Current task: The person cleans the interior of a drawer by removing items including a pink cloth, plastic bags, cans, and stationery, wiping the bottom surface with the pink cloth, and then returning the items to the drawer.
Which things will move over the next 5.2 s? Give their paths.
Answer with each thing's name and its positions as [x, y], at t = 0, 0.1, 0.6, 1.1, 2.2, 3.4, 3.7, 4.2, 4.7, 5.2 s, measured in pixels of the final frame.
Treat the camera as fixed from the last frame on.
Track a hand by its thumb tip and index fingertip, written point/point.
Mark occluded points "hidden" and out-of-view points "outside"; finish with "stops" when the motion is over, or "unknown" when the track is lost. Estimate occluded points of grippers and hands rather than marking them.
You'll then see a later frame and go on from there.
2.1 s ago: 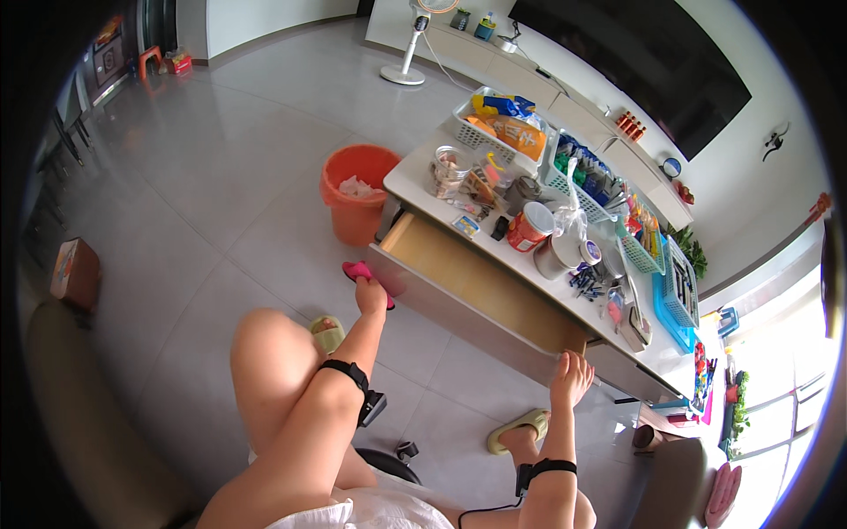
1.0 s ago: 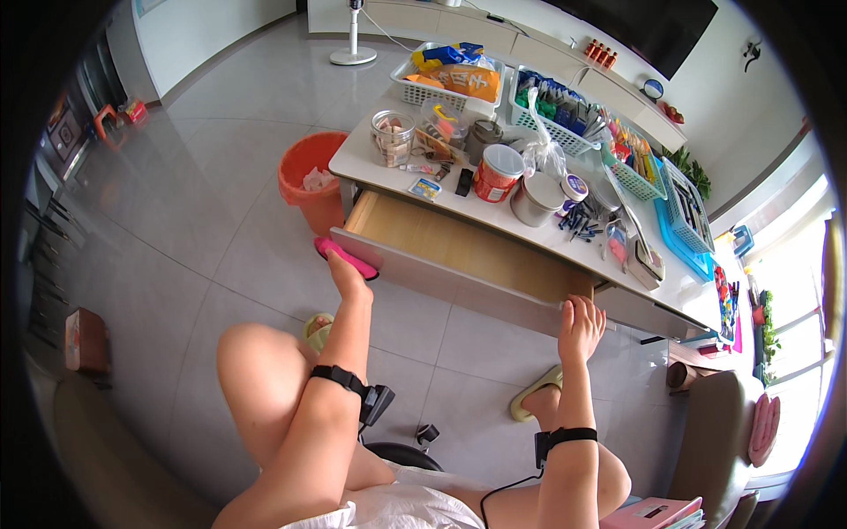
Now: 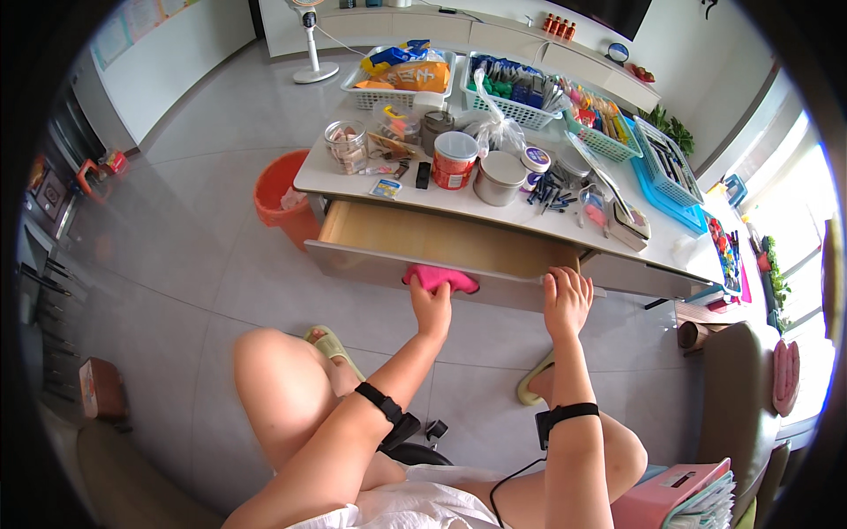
pink cloth with black trim: [441, 278] [428, 289] [418, 289] [471, 303] [508, 305] [598, 286] [549, 280] [340, 286] [363, 265] [356, 242]
wooden drawer: [447, 250] [447, 250] [447, 250] [447, 250] [447, 250] [447, 250] [447, 250] [432, 270] [442, 279] [436, 278]
left hand: [441, 280]/[432, 273] [423, 288]/[413, 279] [407, 283]/[416, 277] [462, 298]/[459, 289] [410, 257]/[407, 258] [423, 259]/[417, 251] [425, 266]/[417, 246] [311, 228]/[306, 220] [318, 256]/[315, 256] [319, 256]/[321, 256]
right hand: [551, 276]/[556, 271] [547, 275]/[552, 269] [550, 277]/[547, 266] [533, 302]/[525, 300] [522, 304]/[528, 304] [598, 286]/[598, 276] [522, 275]/[526, 271] [321, 288]/[325, 283] [378, 242]/[371, 251] [359, 262]/[352, 252]

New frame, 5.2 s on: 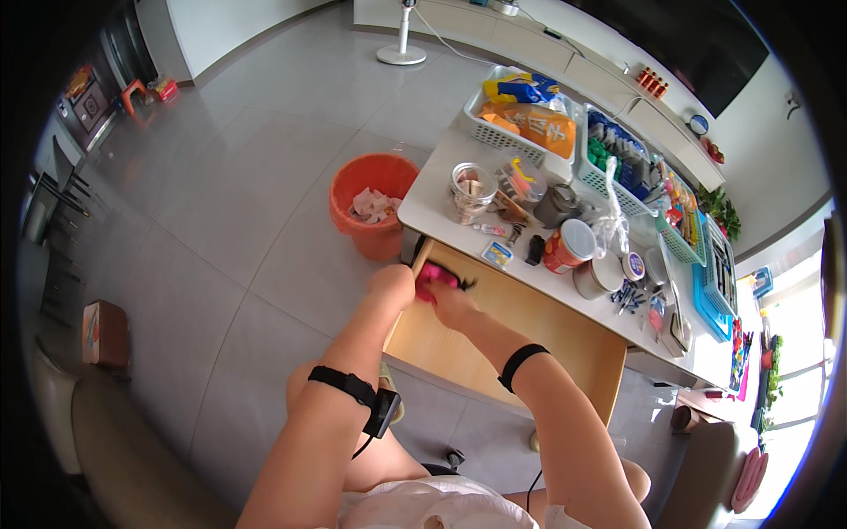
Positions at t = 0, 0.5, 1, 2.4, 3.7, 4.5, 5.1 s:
pink cloth with black trim: [437, 279] [438, 273] [416, 347] [487, 355] [489, 372] [522, 329] [574, 363]
left hand: [400, 288]/[400, 286] [398, 296]/[400, 295] [408, 295]/[407, 292] [412, 296]/[409, 290] [412, 292]/[409, 288] [513, 345]/[521, 329] [567, 382]/[575, 379]
right hand: [436, 301]/[430, 287] [443, 288]/[438, 267] [437, 363]/[411, 354] [507, 380]/[490, 367] [491, 386]/[486, 367] [599, 367]/[598, 369] [597, 376]/[595, 377]

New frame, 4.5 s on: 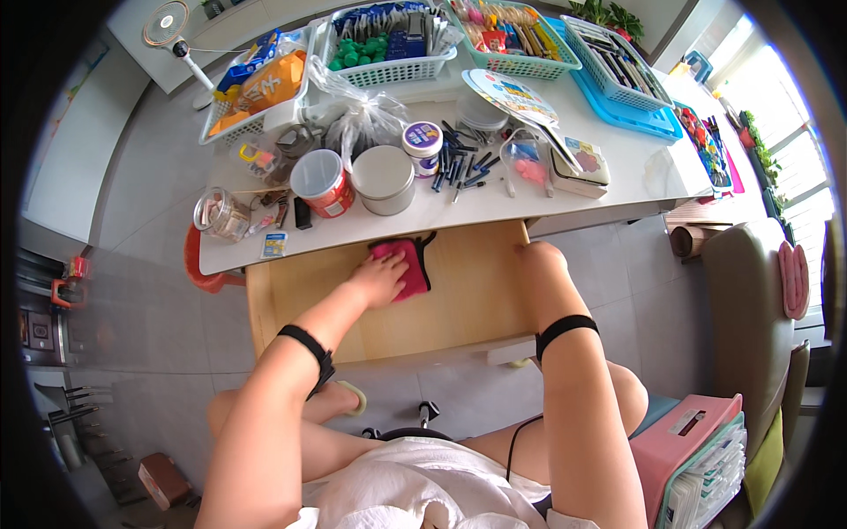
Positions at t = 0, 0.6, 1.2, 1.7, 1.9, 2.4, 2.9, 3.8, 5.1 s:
pink cloth with black trim: [404, 267] [494, 263] [370, 341] [441, 257] [472, 259] [344, 312] [348, 328] [215, 313] [233, 335]
left hand: [401, 289]/[405, 266] [495, 290]/[506, 280] [343, 360]/[358, 364] [436, 292]/[451, 265] [471, 295]/[476, 285] [340, 324]/[356, 319] [340, 341]/[341, 345] [201, 302]/[206, 288] [217, 310]/[226, 302]

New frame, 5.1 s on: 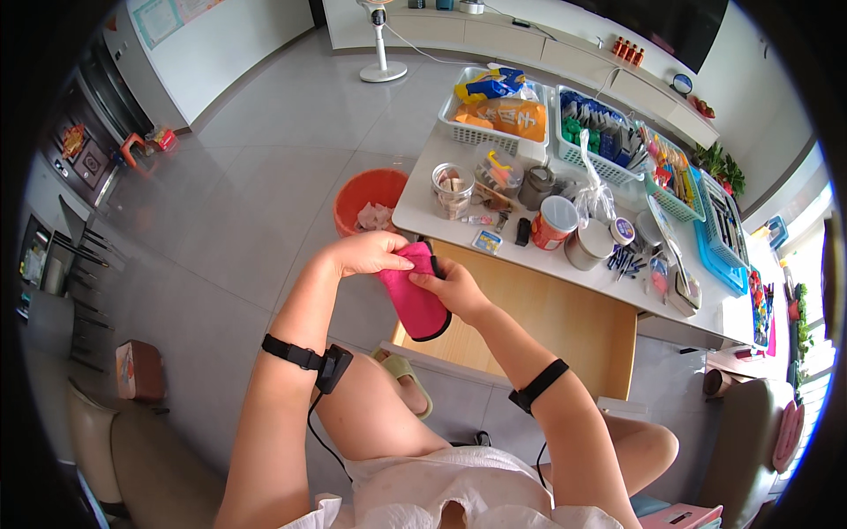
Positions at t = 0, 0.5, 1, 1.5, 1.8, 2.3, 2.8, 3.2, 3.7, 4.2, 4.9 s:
pink cloth with black trim: [418, 291] [436, 364] [614, 397] [599, 389] [641, 359] [619, 383] [703, 313] [703, 319] [701, 296] stops
round printed hand fans: [663, 227] [663, 227] [663, 227] [663, 227] [663, 227] [663, 227] [663, 227] [663, 227] [663, 227] [681, 216] [669, 277]
left hand: [412, 261]/[417, 260] [492, 290]/[491, 284] [564, 387]/[563, 374] [543, 392]/[546, 384] [544, 389]/[545, 385] [551, 396]/[552, 385] [569, 380]/[566, 363] [577, 369]/[572, 353] [596, 353]/[589, 338] [601, 333]/[594, 323] [619, 313]/[613, 306]
right hand: [414, 278]/[419, 267] [465, 378]/[441, 366] [629, 403]/[620, 397] [616, 405]/[611, 393] [653, 362]/[650, 351] [629, 380]/[626, 378] [720, 318]/[719, 314] [716, 323]/[718, 317] [681, 273]/[688, 268] [672, 255]/[675, 247] [686, 307]/[672, 310]

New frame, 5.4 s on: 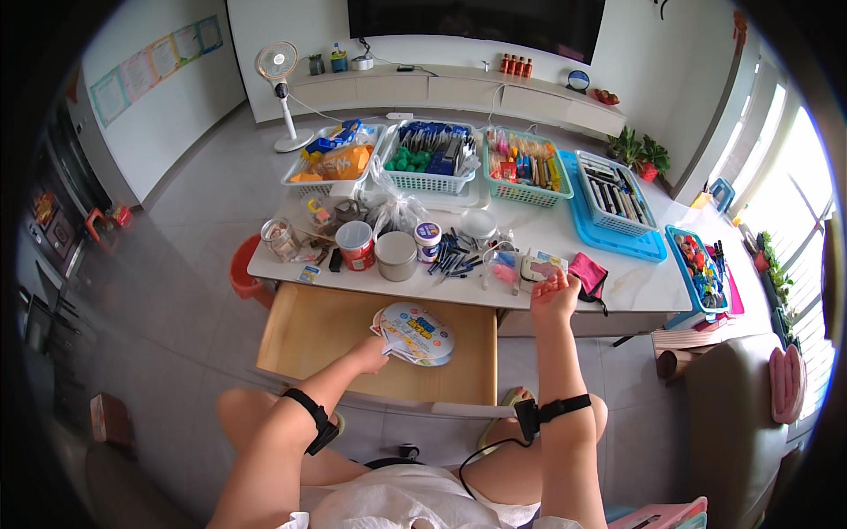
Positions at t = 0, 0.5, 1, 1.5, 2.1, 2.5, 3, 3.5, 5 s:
round printed hand fans: [413, 333] [438, 338] stops
cream case with pink cartoon and card packet: [540, 267] [540, 267] [540, 267] [548, 269] [541, 272] [520, 270] [453, 342] [452, 324] [468, 317]
small black pouch: hidden hidden hidden hidden hidden [556, 292] [567, 279] stops
left hand: [391, 360]/[390, 356] [416, 378]/[405, 381] [447, 360]/[434, 364] [502, 331]/[498, 333] [515, 294]/[501, 277] [508, 268]/[504, 257] [449, 329]/[445, 335] [434, 312]/[431, 315] [450, 342]/[445, 332]
right hand: [575, 273]/[566, 271] [580, 253]/[575, 252] [590, 261]/[586, 257] [542, 297]/[556, 252] [538, 297]/[552, 252] [541, 299]/[550, 257] [562, 292]/[565, 276] [511, 306]/[514, 295] [514, 283]/[526, 278]

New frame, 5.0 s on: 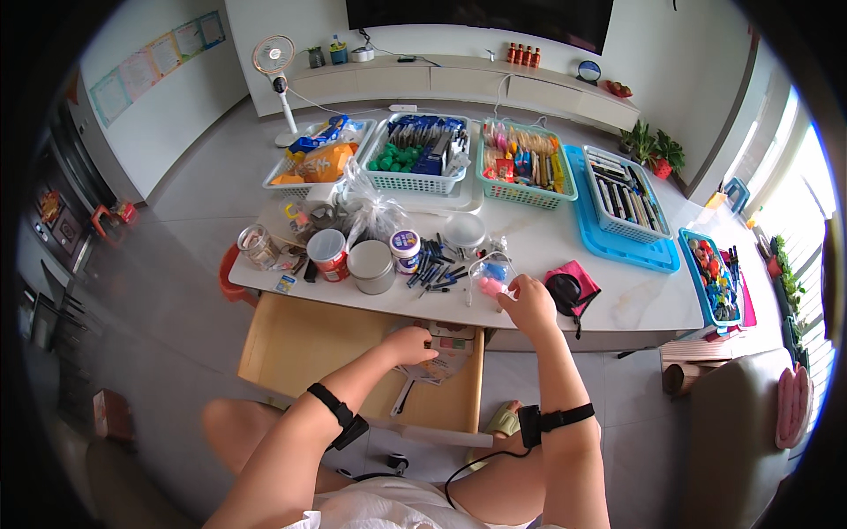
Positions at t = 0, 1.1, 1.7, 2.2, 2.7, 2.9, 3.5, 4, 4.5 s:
round silver tin can: [371, 266] [353, 334] [350, 328] [362, 330] [369, 315] [364, 317] [363, 315] [340, 317] [340, 317]
clear round plastic container: [463, 234] [463, 234] [470, 229] [492, 234] [405, 346] [407, 332] [422, 318] [391, 320] [391, 320]
left hand: [433, 357]/[429, 345] [372, 351]/[367, 291] [365, 347]/[362, 311] [377, 353]/[372, 319] [378, 326]/[379, 311] [373, 332]/[380, 322] [376, 350]/[383, 322] [362, 327]/[361, 309] [339, 301]/[335, 293]
right hand: [502, 297]/[516, 291] [455, 326]/[459, 316] [467, 244]/[499, 215] [493, 248]/[529, 218] [407, 368]/[429, 326] [400, 356]/[427, 323] [424, 335]/[442, 312] [409, 260]/[415, 253] [394, 335]/[411, 333]

